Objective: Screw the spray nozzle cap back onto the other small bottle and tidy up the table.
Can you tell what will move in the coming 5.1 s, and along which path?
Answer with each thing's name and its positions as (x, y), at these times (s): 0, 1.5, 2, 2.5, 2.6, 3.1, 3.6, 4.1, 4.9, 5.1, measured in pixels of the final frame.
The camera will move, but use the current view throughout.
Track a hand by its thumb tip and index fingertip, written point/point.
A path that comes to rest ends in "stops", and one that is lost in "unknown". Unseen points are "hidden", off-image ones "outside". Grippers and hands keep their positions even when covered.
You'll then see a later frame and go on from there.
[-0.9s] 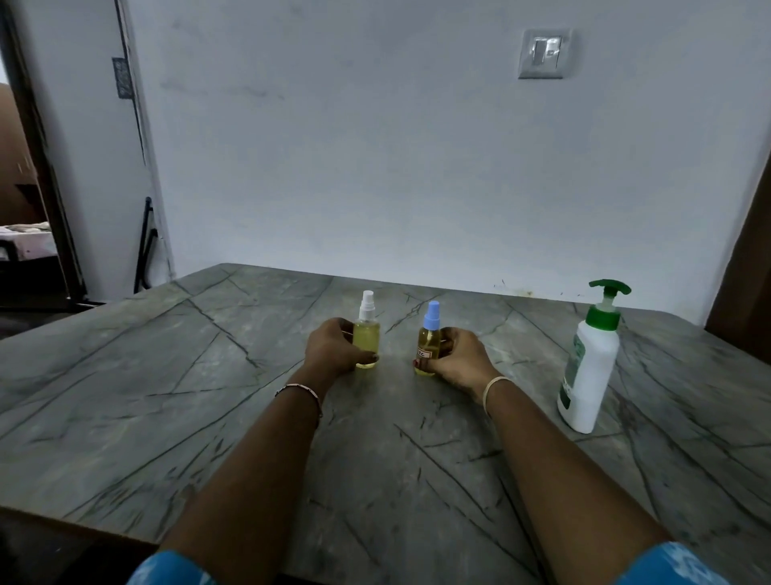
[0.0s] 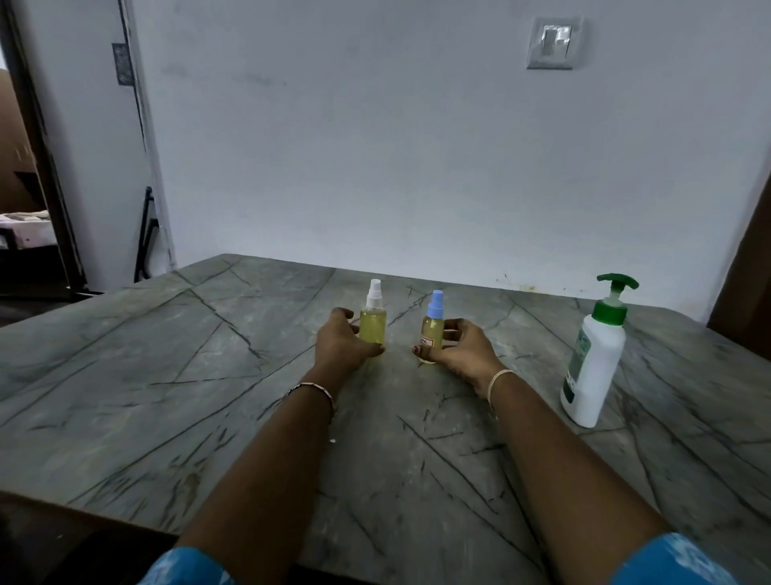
white soap bottle with green pump: (595, 359) (582, 352) (534, 337) (518, 326) stops
left hand: (385, 348)/(350, 314) (435, 370)/(424, 356) (427, 361)/(401, 332) (441, 356)/(423, 329) (439, 355)/(421, 330) (441, 355)/(421, 326) (438, 353)/(418, 324) (438, 353)/(418, 324) (427, 374)/(411, 352) (420, 382)/(406, 361)
right hand: (409, 350)/(437, 327) (556, 369)/(592, 364) (531, 363)/(534, 341) (512, 352)/(512, 332) (513, 353)/(514, 333) (511, 331)/(538, 315) (482, 333)/(533, 312) (481, 342)/(529, 318) (485, 379)/(544, 357) (477, 386)/(514, 366)

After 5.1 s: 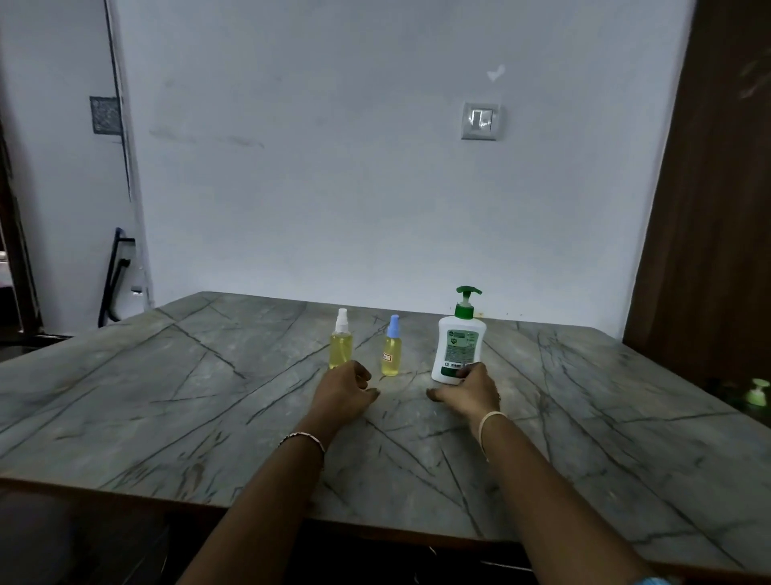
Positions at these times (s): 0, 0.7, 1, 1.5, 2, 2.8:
left hand: (379, 389)/(368, 374) (395, 425)/(386, 401) (399, 431)/(387, 408) (395, 402)/(377, 376) (402, 370)/(369, 346) (395, 375)/(372, 363)
right hand: (425, 391)/(455, 374) (439, 416)/(438, 409) (438, 422)/(438, 413) (446, 403)/(486, 369) (429, 368)/(489, 348) (436, 384)/(481, 359)

